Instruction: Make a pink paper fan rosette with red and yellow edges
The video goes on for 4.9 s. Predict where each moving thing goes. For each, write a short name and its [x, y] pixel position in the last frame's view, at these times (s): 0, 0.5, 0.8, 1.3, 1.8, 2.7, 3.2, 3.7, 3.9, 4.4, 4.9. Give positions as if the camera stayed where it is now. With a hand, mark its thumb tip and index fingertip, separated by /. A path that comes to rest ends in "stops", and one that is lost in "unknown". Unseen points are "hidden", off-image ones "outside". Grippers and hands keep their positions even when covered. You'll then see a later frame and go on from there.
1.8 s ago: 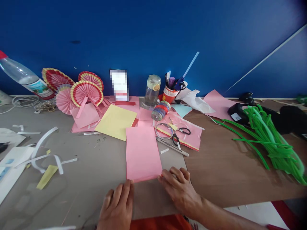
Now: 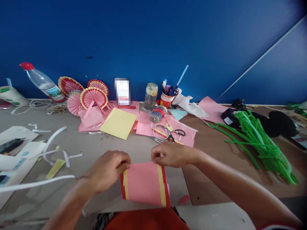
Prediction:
pink paper sheet with red and yellow edges: [144, 183] [156, 178] [144, 188] [141, 189] [142, 189] [142, 190] [142, 193] [140, 193] [138, 175] [139, 156] [137, 161]
left hand: [129, 165]/[128, 173] [126, 155]/[121, 165] [129, 155]/[127, 159] [129, 157]/[130, 162] [128, 165]/[131, 168] [123, 169]/[130, 171] [129, 165]/[131, 168] [128, 162]/[131, 168] [124, 150]/[129, 153] [123, 176]/[132, 175] [124, 184]/[131, 186]
right hand: [160, 162]/[160, 167] [169, 145]/[172, 152] [152, 149]/[152, 153] [150, 156]/[151, 158] [152, 163]/[152, 166] [158, 163]/[157, 167] [154, 162]/[151, 162] [154, 164]/[151, 163] [153, 147]/[151, 148] [154, 172]/[151, 174] [154, 180]/[154, 184]

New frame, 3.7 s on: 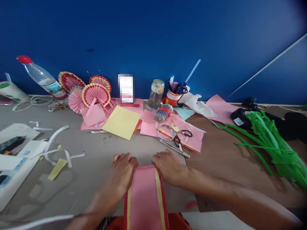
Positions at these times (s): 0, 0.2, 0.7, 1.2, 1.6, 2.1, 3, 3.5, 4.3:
pink paper sheet with red and yellow edges: [145, 197] [143, 179] [143, 158] [142, 162] stops
left hand: [132, 164]/[135, 170] [129, 152]/[134, 155] [127, 179]/[136, 178] [128, 186]/[135, 189] [125, 191]/[136, 191] [135, 193]/[143, 190] [130, 190]/[137, 191] [131, 187]/[136, 194] [131, 187]/[136, 191]
right hand: [159, 166]/[156, 165] [159, 149]/[157, 150] [160, 176]/[157, 177] [159, 183]/[159, 187] [159, 185]/[157, 187] [156, 194]/[156, 191] [152, 194]/[150, 191] [150, 190]/[150, 190] [160, 191]/[156, 189]

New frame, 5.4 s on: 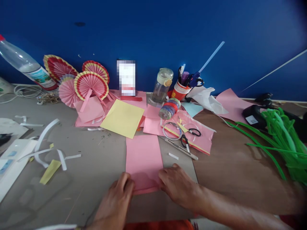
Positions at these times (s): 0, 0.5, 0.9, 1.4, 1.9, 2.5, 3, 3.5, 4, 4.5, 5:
pink paper sheet with red and yellow edges: [144, 163] [144, 164] [144, 164] [145, 163] outside [153, 197] [152, 196] [152, 196] [151, 197] [151, 203] [152, 197]
right hand: [161, 185]/[163, 185] [159, 185]/[167, 181] [162, 191]/[161, 192] [161, 191]/[164, 192] [184, 192]/[183, 202] [159, 159]/[161, 163] [158, 160]/[159, 163] [159, 165]/[160, 169] [162, 175]/[161, 175] [165, 169]/[164, 174] [160, 168]/[158, 168]

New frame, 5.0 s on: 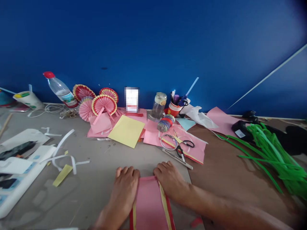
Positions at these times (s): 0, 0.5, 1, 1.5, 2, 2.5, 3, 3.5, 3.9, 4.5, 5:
pink paper sheet with red and yellow edges: [151, 203] [148, 192] [146, 163] [144, 170] [144, 170] [144, 169] [145, 168] [148, 174] [153, 208] [149, 210] [148, 212]
left hand: [134, 178]/[138, 181] [131, 163]/[136, 167] [129, 189]/[138, 186] [133, 190]/[137, 195] [129, 188]/[135, 192] [128, 196]/[138, 196] [129, 193]/[134, 193] [129, 184]/[130, 189] [132, 175]/[136, 176] [130, 184]/[135, 187] [132, 187]/[136, 187]
right hand: [159, 176]/[157, 177] [160, 161]/[157, 163] [162, 185]/[160, 186] [159, 185]/[159, 188] [161, 186]/[159, 183] [160, 191]/[162, 194] [160, 188]/[162, 191] [167, 184]/[168, 189] [164, 171]/[165, 175] [161, 182]/[162, 186] [166, 193]/[163, 189]

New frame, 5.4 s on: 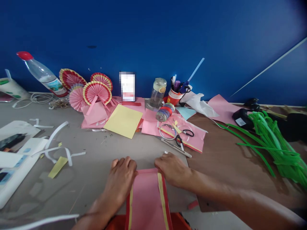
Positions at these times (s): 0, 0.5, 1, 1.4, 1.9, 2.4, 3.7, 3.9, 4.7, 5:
pink paper sheet with red and yellow edges: [147, 199] [150, 202] [142, 183] [144, 145] [143, 160] [143, 157] [142, 155] [142, 158] [147, 192] [150, 195]
left hand: [133, 169]/[134, 172] [130, 175]/[133, 179] [126, 161]/[132, 163] [125, 172]/[133, 170] [132, 179]/[137, 184] [128, 176]/[133, 179] [129, 175]/[133, 178] [126, 172]/[131, 177] [133, 163]/[133, 168] [132, 172]/[135, 176]
right hand: [161, 169]/[159, 169] [162, 172]/[158, 172] [161, 156]/[159, 159] [169, 165]/[167, 171] [161, 173]/[161, 180] [160, 172]/[162, 173] [158, 172]/[157, 171] [162, 168]/[161, 170] [162, 164]/[160, 166] [160, 169]/[159, 170]

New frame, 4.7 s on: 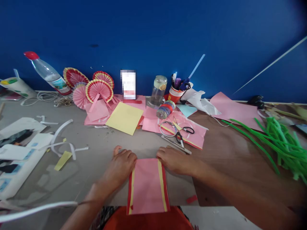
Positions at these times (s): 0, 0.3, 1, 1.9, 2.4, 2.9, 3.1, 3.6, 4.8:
pink paper sheet with red and yellow edges: [147, 186] [150, 189] [149, 193] [145, 191] [145, 172] [144, 144] [145, 155] stops
left hand: [134, 158]/[134, 163] [133, 167]/[135, 170] [136, 166]/[136, 171] [130, 165]/[137, 168] [126, 160]/[134, 161] [126, 157]/[134, 159] [132, 172]/[135, 179] [133, 169]/[137, 174] [133, 169]/[135, 172]
right hand: [162, 160]/[160, 162] [160, 165]/[159, 166] [158, 166]/[163, 169] [161, 166]/[155, 162] [161, 153]/[161, 157] [167, 155]/[160, 154] [161, 173]/[161, 175] [159, 166]/[160, 169] [160, 170]/[160, 170]

